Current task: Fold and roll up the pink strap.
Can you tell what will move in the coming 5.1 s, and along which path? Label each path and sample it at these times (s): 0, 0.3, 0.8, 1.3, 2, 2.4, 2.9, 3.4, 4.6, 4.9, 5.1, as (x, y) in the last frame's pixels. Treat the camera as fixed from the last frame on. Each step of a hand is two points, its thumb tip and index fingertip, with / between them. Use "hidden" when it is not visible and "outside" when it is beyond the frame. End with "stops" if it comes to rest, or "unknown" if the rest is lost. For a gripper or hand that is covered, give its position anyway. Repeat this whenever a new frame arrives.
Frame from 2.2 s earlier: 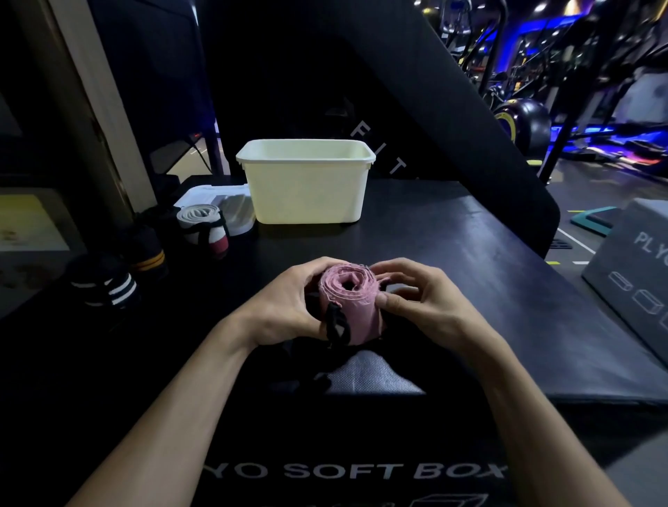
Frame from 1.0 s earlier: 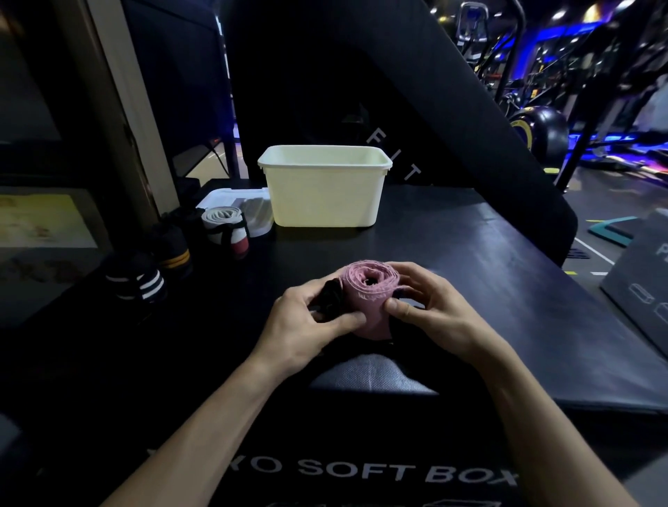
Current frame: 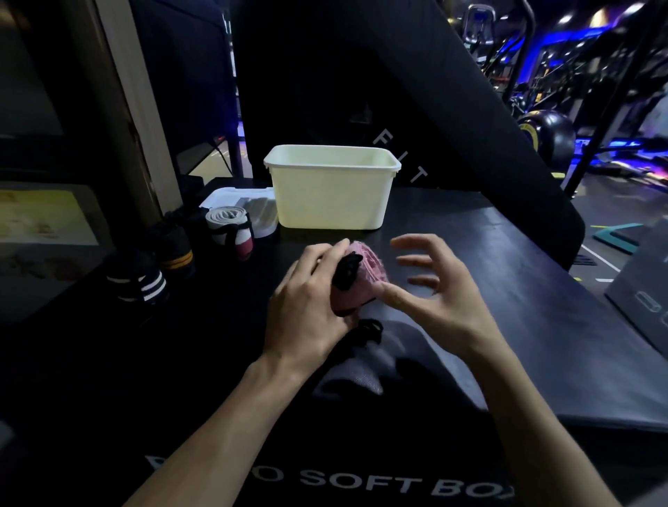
left hand: (362, 310)/(345, 238) (344, 302)/(344, 240) (327, 305)/(340, 240) (336, 310)/(345, 248) (330, 312)/(338, 245) (337, 310)/(333, 244) (336, 315)/(339, 247) (340, 307)/(338, 248) (370, 314)/(349, 261) (373, 319)/(357, 270) (374, 317)/(351, 262)
right hand: (372, 284)/(391, 249) (346, 288)/(352, 250) (377, 271)/(387, 262) (393, 278)/(390, 266) (391, 275)/(404, 276) (377, 288)/(383, 283) (403, 277)/(412, 270) (373, 286)/(384, 281) (387, 290)/(371, 268) (391, 281)/(375, 269) (390, 283)/(375, 272)

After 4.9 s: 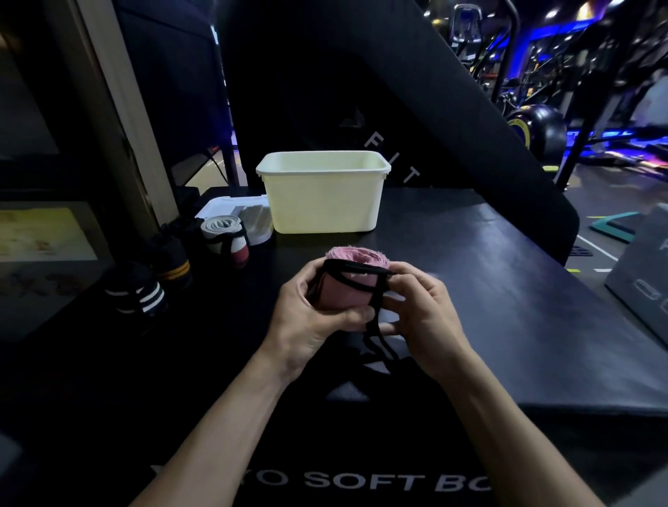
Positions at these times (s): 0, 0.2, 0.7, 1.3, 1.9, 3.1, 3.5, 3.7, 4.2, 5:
rolled pink strap with black loops: (351, 280) (350, 279) (352, 297) (350, 292) (357, 293) (354, 315) (355, 316) (354, 316) (352, 327) (354, 317)
left hand: (367, 319)/(349, 272) (367, 317)/(344, 265) (355, 325)/(349, 268) (342, 322)/(351, 262) (341, 312)/(337, 306) (348, 286)/(338, 285) (353, 280)/(361, 276) (356, 280)/(357, 278) (344, 292)/(347, 303) (346, 286)/(351, 289)
right hand: (382, 281)/(366, 270) (382, 283)/(366, 273) (384, 287)/(362, 273) (369, 292)/(354, 266) (369, 297)/(355, 271) (376, 296)/(350, 278) (376, 294)/(354, 279) (373, 295)/(369, 292) (366, 304)/(375, 314) (368, 293)/(355, 281)

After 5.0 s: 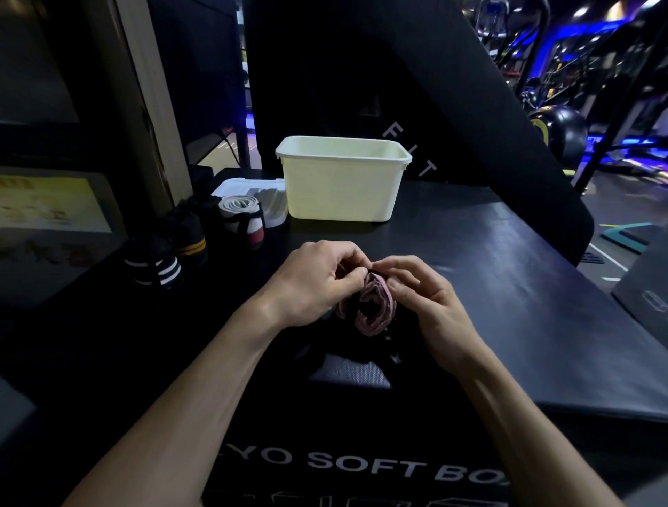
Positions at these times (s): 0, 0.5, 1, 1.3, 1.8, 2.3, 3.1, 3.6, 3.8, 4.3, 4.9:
rolled pink strap with black loops: (372, 303) (373, 301) (370, 297) (378, 292) (378, 287) (371, 287) (375, 289) (381, 282) (381, 280) (398, 274) (394, 281)
left hand: (366, 272)/(370, 276) (359, 271)/(356, 275) (350, 273)/(345, 282) (360, 272)/(349, 274) (356, 276)/(345, 282) (339, 274)/(337, 278) (346, 277)/(360, 283) (356, 272)/(367, 282) (359, 268)/(365, 276) (379, 267)/(384, 278) (377, 270)/(379, 258)
right hand: (388, 281)/(375, 268) (375, 289)/(371, 274) (375, 284)/(367, 265) (380, 278)/(370, 265) (378, 275)/(373, 262) (377, 277)/(371, 263) (384, 276)/(374, 262) (398, 252)/(376, 252) (402, 246)/(388, 238) (386, 281)/(390, 266) (386, 282)/(397, 267)

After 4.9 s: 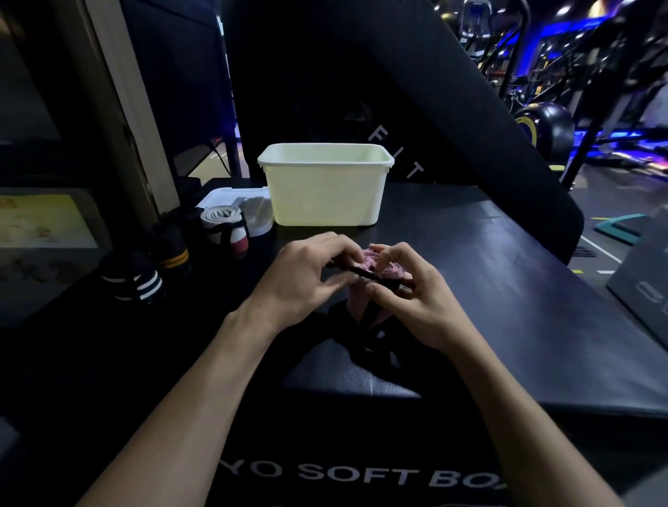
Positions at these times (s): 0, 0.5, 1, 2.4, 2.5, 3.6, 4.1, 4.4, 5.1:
rolled pink strap with black loops: (375, 285) (373, 285) (370, 285) (362, 289) (365, 288) (365, 287) (367, 287) (356, 282) (363, 285)
left hand: (357, 276)/(359, 263) (361, 283)/(358, 276) (355, 288)/(352, 285) (353, 277)/(354, 293) (355, 274)/(354, 289) (343, 269)/(347, 281) (343, 283)/(346, 277) (340, 275)/(340, 262) (350, 279)/(345, 266)
right hand: (365, 287)/(377, 271) (364, 287)/(372, 274) (365, 292)/(370, 275) (364, 283)/(376, 281) (367, 283)/(376, 279) (373, 297)/(370, 263) (373, 288)/(367, 257) (377, 262)/(370, 237) (345, 297)/(362, 242)

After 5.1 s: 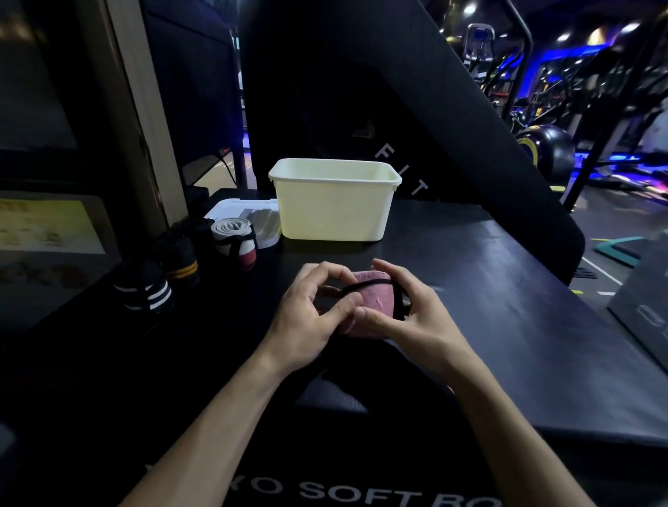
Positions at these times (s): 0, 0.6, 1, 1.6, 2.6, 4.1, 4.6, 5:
rolled pink strap with black loops: (372, 303) (376, 305) (361, 292) (383, 286) (389, 293) (368, 295) (372, 312) (376, 290)
left hand: (359, 296)/(355, 283) (369, 324)/(370, 279) (352, 285)/(357, 267) (357, 292)/(356, 278) (321, 257)/(323, 268) (326, 268)/(339, 277) (344, 286)/(355, 291) (346, 284)/(348, 288)
right hand: (355, 314)/(371, 260) (385, 280)/(370, 278) (388, 279)/(378, 253) (388, 282)/(383, 270) (382, 288)/(384, 274) (353, 291)/(362, 267) (370, 312)/(364, 290) (367, 288)/(373, 274)

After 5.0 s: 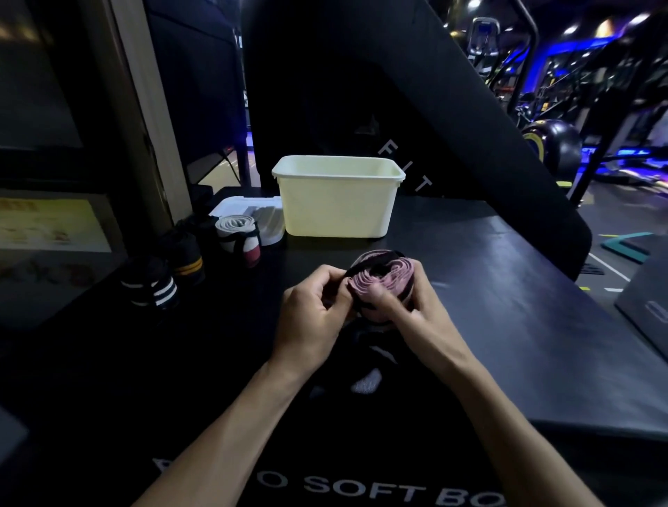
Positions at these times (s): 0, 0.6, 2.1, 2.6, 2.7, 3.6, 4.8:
rolled pink strap with black loops: (380, 285) (384, 297) (380, 322) (383, 314) (375, 317) (372, 302) (383, 300)
left hand: (349, 280)/(352, 284) (353, 281)/(358, 272) (354, 290)/(358, 292) (358, 283)/(344, 304) (355, 282)/(334, 308) (337, 266)/(337, 273) (373, 319)/(365, 318)
right hand: (370, 283)/(376, 269) (374, 299)/(374, 274) (381, 341)/(361, 279) (387, 324)/(378, 293) (380, 326)/(371, 297) (364, 303)/(371, 272) (382, 276)/(364, 282)

